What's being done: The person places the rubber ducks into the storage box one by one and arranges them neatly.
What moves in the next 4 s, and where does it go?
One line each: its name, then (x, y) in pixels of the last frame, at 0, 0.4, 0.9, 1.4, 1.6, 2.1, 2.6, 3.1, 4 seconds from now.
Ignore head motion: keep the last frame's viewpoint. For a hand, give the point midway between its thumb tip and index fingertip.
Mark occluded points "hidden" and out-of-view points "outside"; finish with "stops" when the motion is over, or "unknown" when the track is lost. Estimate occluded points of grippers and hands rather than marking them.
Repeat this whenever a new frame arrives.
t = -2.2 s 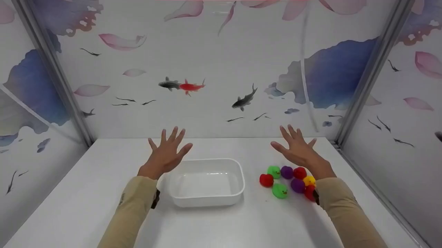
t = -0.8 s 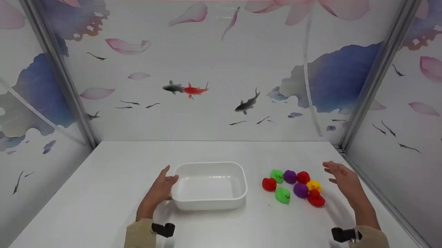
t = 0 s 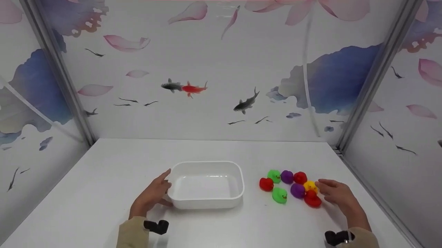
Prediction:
yellow rubber duck: (311, 187) (311, 187) (309, 186) (310, 177) (304, 174) (288, 159) (256, 149) (231, 145) (198, 161)
right hand: (318, 181) (315, 182) (314, 184) (313, 174) (307, 170) (290, 155) (258, 145) (233, 142) (201, 158)

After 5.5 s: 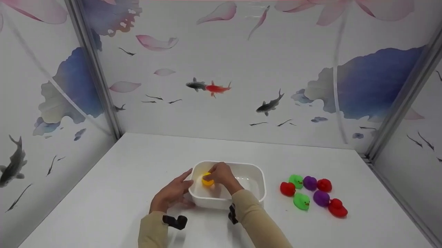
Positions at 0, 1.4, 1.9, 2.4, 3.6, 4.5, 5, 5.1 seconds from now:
red rubber duck: (324, 185) (324, 185) (324, 185) (324, 185) (324, 185) (325, 185) (326, 177) (325, 175)
right hand: (210, 177) (261, 168) (294, 159) (321, 160) (329, 179) (327, 182) (328, 174) (326, 172)

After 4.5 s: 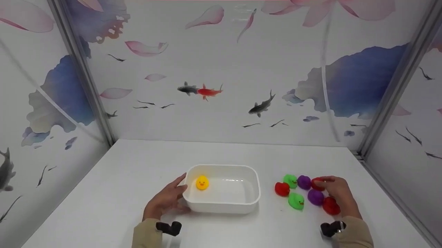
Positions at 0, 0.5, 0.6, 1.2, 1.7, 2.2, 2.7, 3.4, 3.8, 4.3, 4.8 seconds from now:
red rubber duck: (318, 184) (318, 176) (317, 173) (297, 163) (276, 161) (243, 159) (220, 160) (216, 175) (215, 180) stops
right hand: (320, 180) (321, 173) (319, 170) (300, 159) (280, 158) (247, 157) (224, 158) (220, 172) (218, 179) (217, 182) (220, 172)

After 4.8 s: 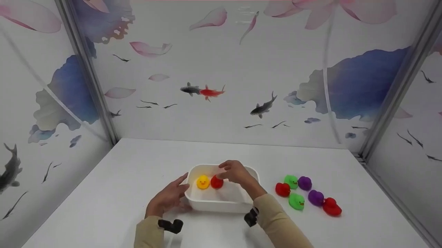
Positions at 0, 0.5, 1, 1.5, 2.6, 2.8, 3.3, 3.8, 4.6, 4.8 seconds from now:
purple rubber duck: (305, 183) (305, 183) (305, 183) (305, 183) (305, 183) (305, 183) (303, 182) (305, 183) (301, 171) (293, 169)
right hand: (221, 171) (241, 163) (274, 157) (296, 155) (308, 176) (307, 177) (307, 180) (308, 182) (302, 169) (294, 168)

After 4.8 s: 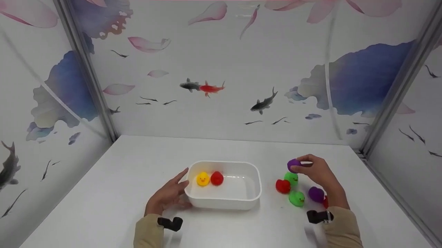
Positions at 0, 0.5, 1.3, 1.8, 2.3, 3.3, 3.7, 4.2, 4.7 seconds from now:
purple rubber duck: (294, 165) (279, 164) (250, 164) (238, 168) (230, 174) (230, 179) stops
right hand: (295, 165) (280, 161) (252, 163) (238, 166) (231, 172) (231, 178) (232, 173) (243, 169) (273, 159)

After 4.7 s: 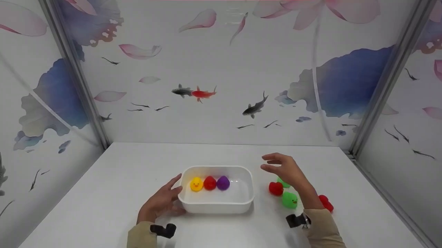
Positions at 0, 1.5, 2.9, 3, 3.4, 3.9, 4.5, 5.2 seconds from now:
green rubber duck: (283, 183) (283, 183) (284, 176) (286, 173) (282, 167) (265, 162) (248, 166) (238, 178)
right hand: (265, 162) (288, 174) (287, 173) (288, 172) (284, 164) (267, 159) (249, 163) (239, 175)

